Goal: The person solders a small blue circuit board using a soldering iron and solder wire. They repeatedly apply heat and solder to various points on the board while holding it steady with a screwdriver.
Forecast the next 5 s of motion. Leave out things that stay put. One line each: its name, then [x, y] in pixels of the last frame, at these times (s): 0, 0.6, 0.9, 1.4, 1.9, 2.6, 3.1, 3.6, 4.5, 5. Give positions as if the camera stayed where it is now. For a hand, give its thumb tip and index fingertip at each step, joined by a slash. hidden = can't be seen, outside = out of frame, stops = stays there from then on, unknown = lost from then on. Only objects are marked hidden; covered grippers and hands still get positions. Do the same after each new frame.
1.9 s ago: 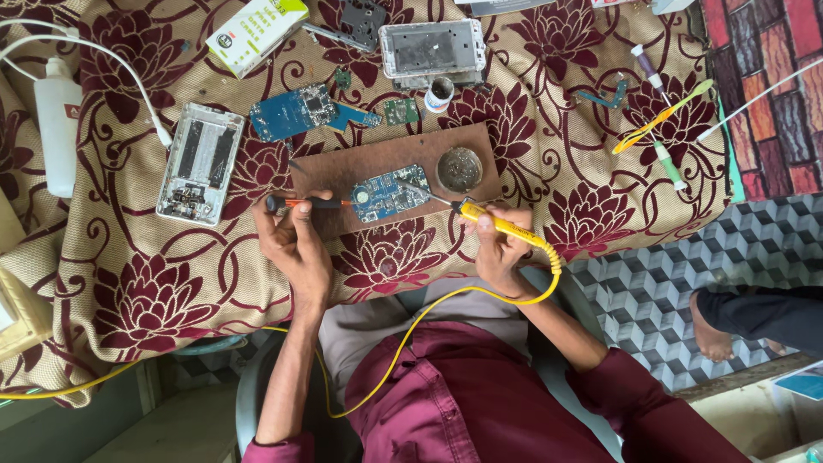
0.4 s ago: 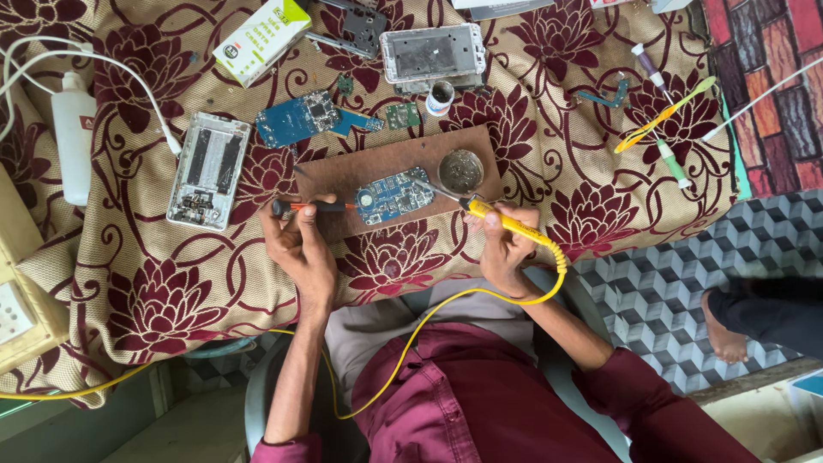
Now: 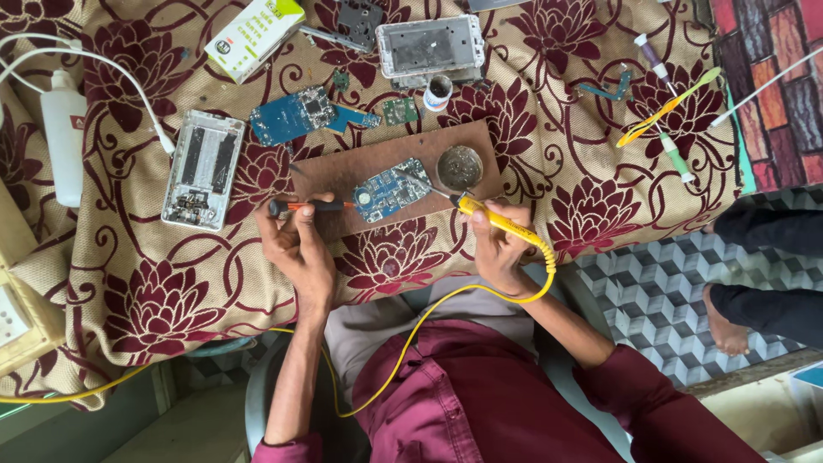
yellow soldering iron: [484, 213] [486, 213] [484, 212] [488, 210] [488, 214] [493, 209] stops
right hand: [477, 216]/[492, 209] [482, 217]/[496, 210] [482, 216]/[497, 210] [488, 215]/[498, 209] [486, 217]/[499, 212] [494, 215]/[503, 209] [493, 214]/[504, 210] [499, 212]/[505, 213] [506, 202]/[508, 205] [499, 208]/[505, 208]

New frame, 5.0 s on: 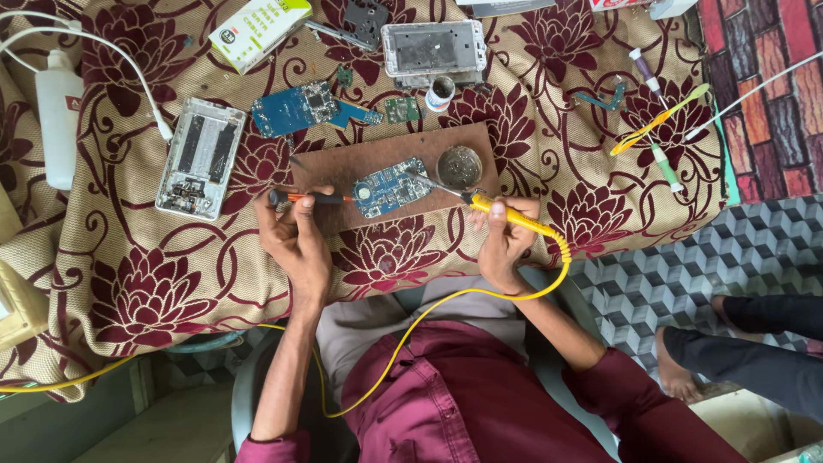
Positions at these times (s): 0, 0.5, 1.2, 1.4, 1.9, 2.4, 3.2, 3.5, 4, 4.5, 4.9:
yellow soldering iron: [492, 206] [463, 230] [469, 214] [470, 209] [476, 213] [561, 184] [542, 188] [529, 195] [534, 187] stops
right hand: [496, 207]/[502, 206] [460, 231]/[475, 234] [466, 204]/[481, 223] [472, 198]/[483, 214] [481, 204]/[492, 216] [577, 176]/[573, 178] [543, 180]/[546, 179] [534, 183]/[535, 185] [537, 179]/[540, 180] [540, 179]/[542, 180] [544, 177]/[545, 177]

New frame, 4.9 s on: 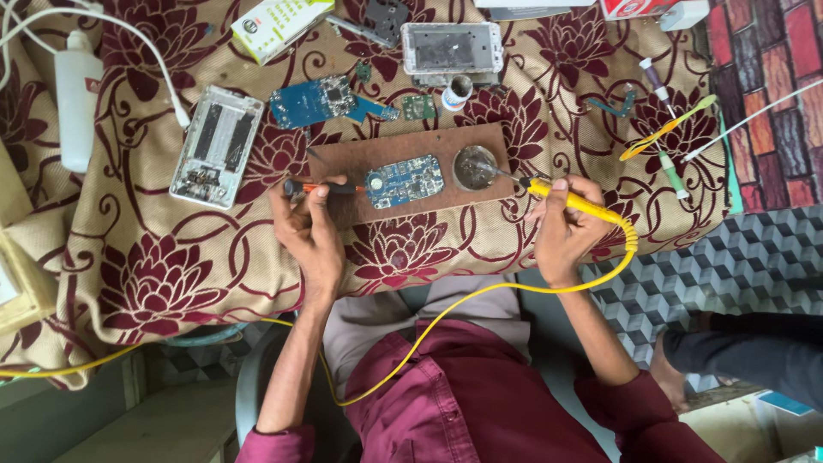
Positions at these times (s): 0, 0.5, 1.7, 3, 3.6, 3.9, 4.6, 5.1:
yellow soldering iron: [552, 193] [546, 195] [507, 201] [494, 211] [497, 211] [491, 213] stops
right hand: [558, 184]/[558, 184] [550, 187]/[551, 186] [511, 210]/[516, 196] [501, 210]/[502, 203] [503, 209]/[503, 208] [498, 212]/[499, 208] [492, 219]/[498, 213] [497, 219]/[504, 210]

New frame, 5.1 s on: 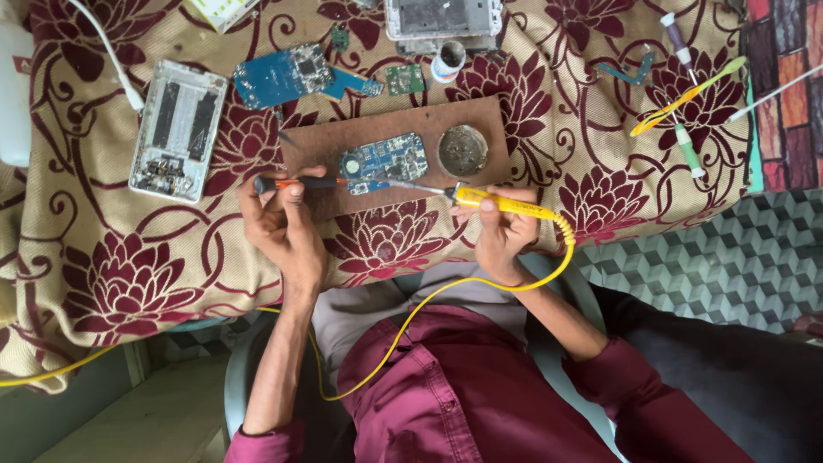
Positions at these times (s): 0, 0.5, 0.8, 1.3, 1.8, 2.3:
yellow soldering iron: [481, 199] [472, 203] [468, 209] [464, 200] [460, 194] [465, 183]
left hand: [291, 185]/[282, 182] [292, 183]/[282, 180] [293, 185]/[283, 179] [291, 185]/[282, 182] [293, 182]/[284, 179] [294, 168]/[286, 167]
right hand: [487, 202]/[496, 192] [474, 207]/[484, 197] [470, 207]/[481, 202] [466, 195]/[479, 196] [460, 182]/[482, 198] [454, 179]/[467, 169]

